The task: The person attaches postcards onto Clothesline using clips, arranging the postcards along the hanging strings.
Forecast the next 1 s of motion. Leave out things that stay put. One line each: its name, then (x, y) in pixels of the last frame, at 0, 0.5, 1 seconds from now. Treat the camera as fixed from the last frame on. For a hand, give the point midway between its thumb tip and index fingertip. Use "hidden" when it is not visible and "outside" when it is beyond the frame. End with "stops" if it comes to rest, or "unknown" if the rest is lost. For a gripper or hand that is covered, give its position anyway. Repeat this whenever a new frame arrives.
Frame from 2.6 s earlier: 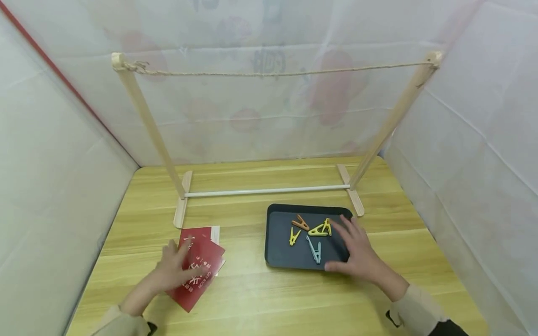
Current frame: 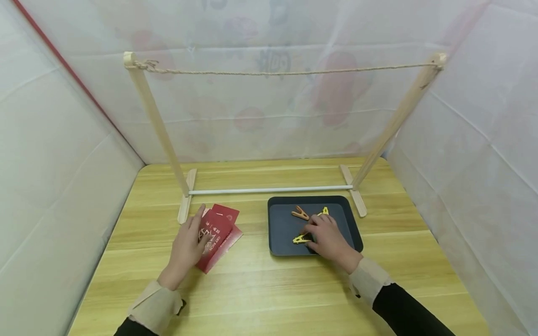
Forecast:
red GET RICH postcard: (211, 238) (207, 235) (202, 226)
yellow clip: (301, 239) (301, 228) (296, 212)
left hand: (208, 223) (200, 215) (196, 202)
right hand: (307, 242) (307, 231) (296, 214)

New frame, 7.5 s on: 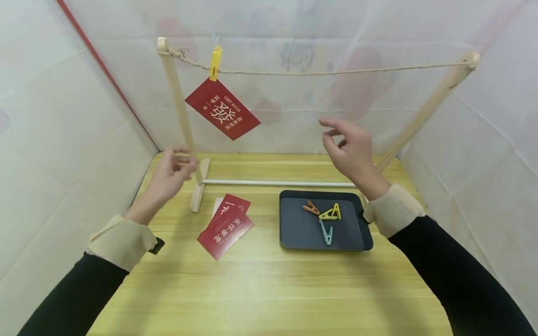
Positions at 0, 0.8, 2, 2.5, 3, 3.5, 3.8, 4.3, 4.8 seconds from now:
red 永怀善意 postcard: (225, 233) (228, 233) (227, 233) (224, 235) (221, 227) (232, 210) (236, 197) (244, 186) (248, 161)
yellow clip: (336, 211) (336, 211) (339, 218) (341, 219) (341, 218) (344, 204) (326, 201) (314, 180) (297, 152)
left hand: (193, 156) (222, 225) (222, 232) (217, 231) (215, 219) (225, 207) (230, 199) (233, 184) (237, 164)
right hand: (327, 125) (333, 210) (339, 220) (341, 221) (348, 222) (345, 207) (330, 201) (314, 172) (299, 148)

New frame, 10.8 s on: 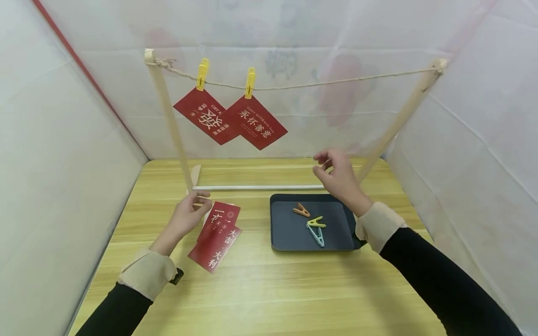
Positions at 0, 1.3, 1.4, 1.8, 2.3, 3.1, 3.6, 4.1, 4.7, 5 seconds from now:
red 大吉大利 postcard: (214, 245) (214, 245) (214, 245) (217, 246) (217, 249) (215, 249) (219, 246) (229, 233) (246, 208) (251, 200)
light blue clip: (318, 236) (318, 236) (319, 234) (323, 227) (324, 223) (323, 225) (324, 225) (324, 224) (327, 193) (328, 185)
left hand: (212, 201) (224, 235) (224, 234) (224, 234) (220, 232) (216, 236) (216, 233) (219, 224) (233, 207) (240, 198)
right hand: (318, 164) (320, 225) (320, 225) (324, 225) (331, 230) (324, 225) (325, 232) (324, 229) (326, 191) (326, 182)

